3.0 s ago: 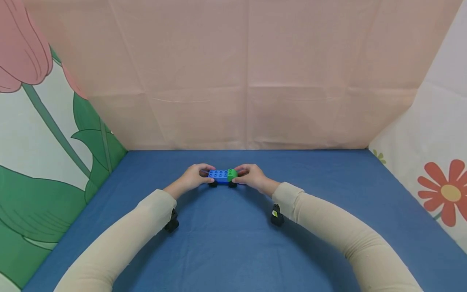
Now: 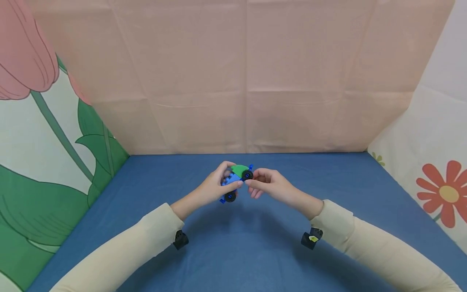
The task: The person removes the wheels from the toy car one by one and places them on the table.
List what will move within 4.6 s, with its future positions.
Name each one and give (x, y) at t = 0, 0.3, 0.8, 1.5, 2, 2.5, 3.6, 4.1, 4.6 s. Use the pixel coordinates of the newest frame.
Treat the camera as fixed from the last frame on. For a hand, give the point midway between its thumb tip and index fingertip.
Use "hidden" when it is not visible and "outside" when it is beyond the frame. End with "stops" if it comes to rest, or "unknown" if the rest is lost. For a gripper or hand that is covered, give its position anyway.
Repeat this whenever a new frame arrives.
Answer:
blue and green toy car: (236, 178) (236, 181) (235, 181) (235, 178) (234, 178) (234, 179) (227, 183) stops
left hand: (237, 174) (237, 176) (237, 177) (237, 173) (236, 173) (236, 174) (228, 176) stops
right hand: (244, 183) (241, 185) (240, 185) (240, 184) (241, 185) (244, 176) (253, 167) (250, 174) (249, 176)

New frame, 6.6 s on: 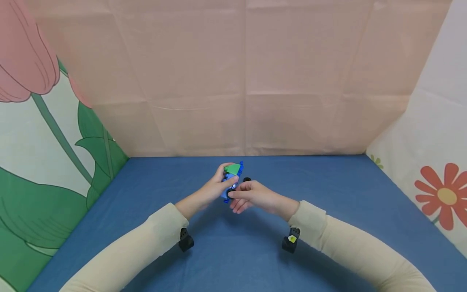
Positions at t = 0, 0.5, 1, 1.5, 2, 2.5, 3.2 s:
black toy wheel: (231, 193) (232, 194) (233, 190) (231, 190) (240, 180) (255, 174) (261, 175)
right hand: (227, 199) (226, 201) (228, 198) (229, 196) (239, 181) (252, 172) (261, 174)

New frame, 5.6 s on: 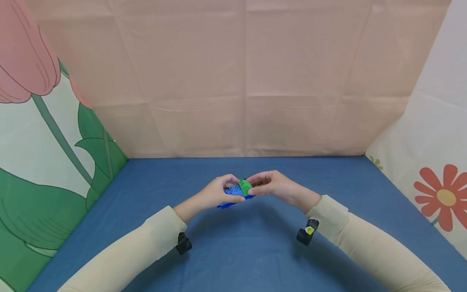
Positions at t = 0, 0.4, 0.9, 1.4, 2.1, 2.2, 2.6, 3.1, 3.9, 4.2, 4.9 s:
blue and green toy car: (238, 191) (239, 182) (240, 171) (233, 174) (230, 178) (230, 179) (234, 183) (237, 189) stops
black toy wheel: hidden hidden hidden hidden (235, 164) (237, 165) (246, 173) (250, 181) stops
black toy wheel: hidden hidden hidden hidden (241, 184) (239, 186) (235, 196) (236, 203) stops
left hand: (240, 191) (237, 179) (239, 177) (230, 169) (224, 173) (223, 173) (228, 175) (237, 180) (240, 188) (239, 186) (238, 185)
right hand: (244, 188) (248, 180) (250, 171) (242, 182) (242, 184) (242, 182) (246, 178) (246, 185) (242, 189) stops

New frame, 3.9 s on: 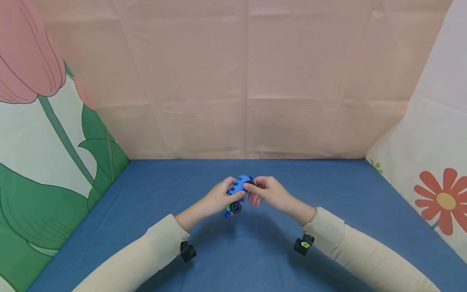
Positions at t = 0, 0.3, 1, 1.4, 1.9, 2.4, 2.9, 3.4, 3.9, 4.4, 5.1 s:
black toy wheel: (249, 186) (248, 185) (249, 184) (251, 183) (252, 178) (265, 169) (272, 173) (272, 179) stops
right hand: (243, 191) (243, 192) (242, 191) (245, 191) (250, 178) (262, 168) (271, 171) (272, 176) (270, 178) (273, 176) (260, 178)

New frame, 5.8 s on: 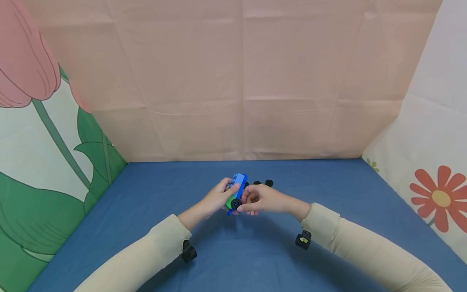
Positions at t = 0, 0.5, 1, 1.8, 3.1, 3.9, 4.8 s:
blue and green toy car: (236, 191) (237, 191) (237, 188) (237, 182) (230, 183) (230, 191) (231, 193)
black toy wheel: (236, 204) (235, 204) (238, 202) (238, 197) (251, 177) (277, 174) (284, 182)
left hand: (236, 185) (237, 184) (238, 182) (236, 176) (230, 175) (230, 183) (232, 185)
right hand: (239, 207) (235, 207) (235, 205) (234, 204) (249, 176) (276, 173) (284, 173)

